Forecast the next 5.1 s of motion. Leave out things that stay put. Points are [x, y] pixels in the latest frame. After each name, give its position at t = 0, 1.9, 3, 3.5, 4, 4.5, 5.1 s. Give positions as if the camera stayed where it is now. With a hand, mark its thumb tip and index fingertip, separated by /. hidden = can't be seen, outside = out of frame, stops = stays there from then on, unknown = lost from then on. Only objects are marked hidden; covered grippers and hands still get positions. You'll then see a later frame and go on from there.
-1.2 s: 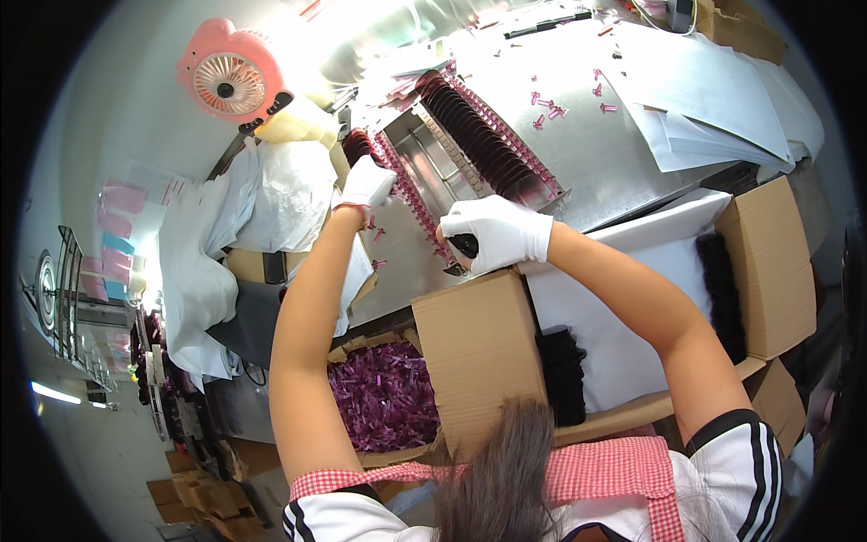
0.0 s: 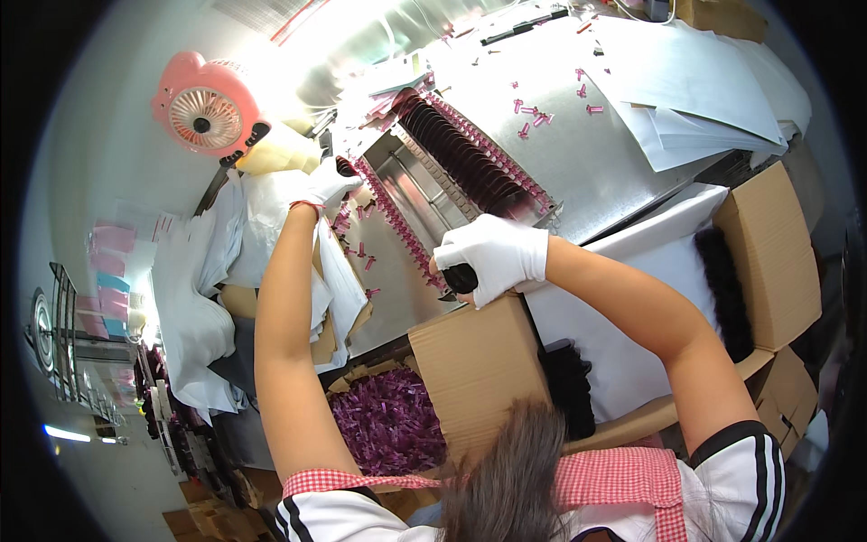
stack of dark lenses: [459, 278] [557, 346] hidden hidden hidden hidden hidden
stack of dark lenses: [496, 194] [496, 194] [461, 184] [490, 233] [487, 234] [475, 210] [477, 230]
left hand: [360, 180]/[353, 183] [583, 319]/[565, 309] [462, 204]/[444, 198] [462, 182]/[423, 154] [473, 156]/[456, 153] [450, 224]/[455, 224] [461, 139]/[436, 139]
right hand: [468, 293]/[442, 271] [582, 340]/[576, 309] [486, 296]/[477, 247] [488, 251]/[471, 218] [490, 251]/[470, 222] [461, 238]/[453, 188] [478, 247]/[464, 223]

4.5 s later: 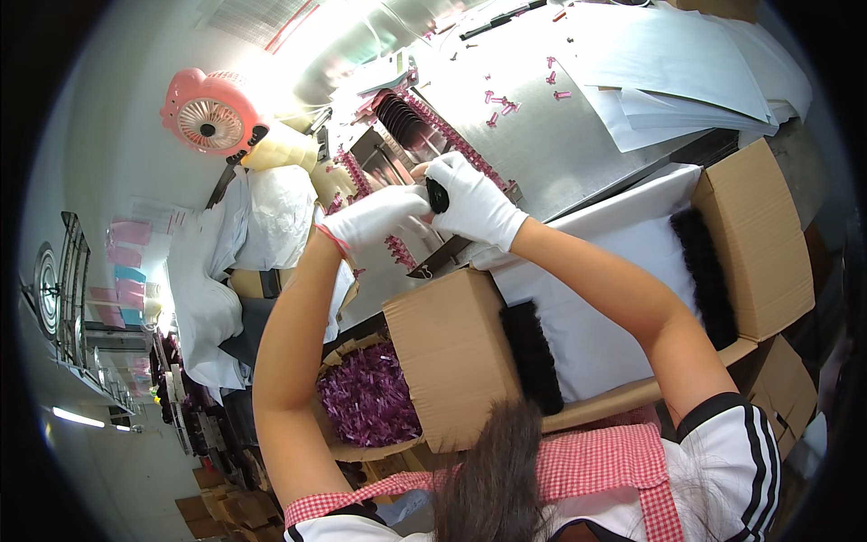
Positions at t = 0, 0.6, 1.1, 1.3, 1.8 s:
stack of dark lenses: [436, 195] [441, 214] [428, 182] [433, 195] [440, 219]
left hand: [417, 209]/[424, 209] [436, 131]/[415, 132] [418, 188]/[418, 186] [403, 183]/[407, 185] [413, 114]/[395, 106]
right hand: [428, 221]/[418, 177] [445, 229]/[431, 208] [415, 204]/[418, 156] [433, 211]/[416, 173] [441, 233]/[422, 212]

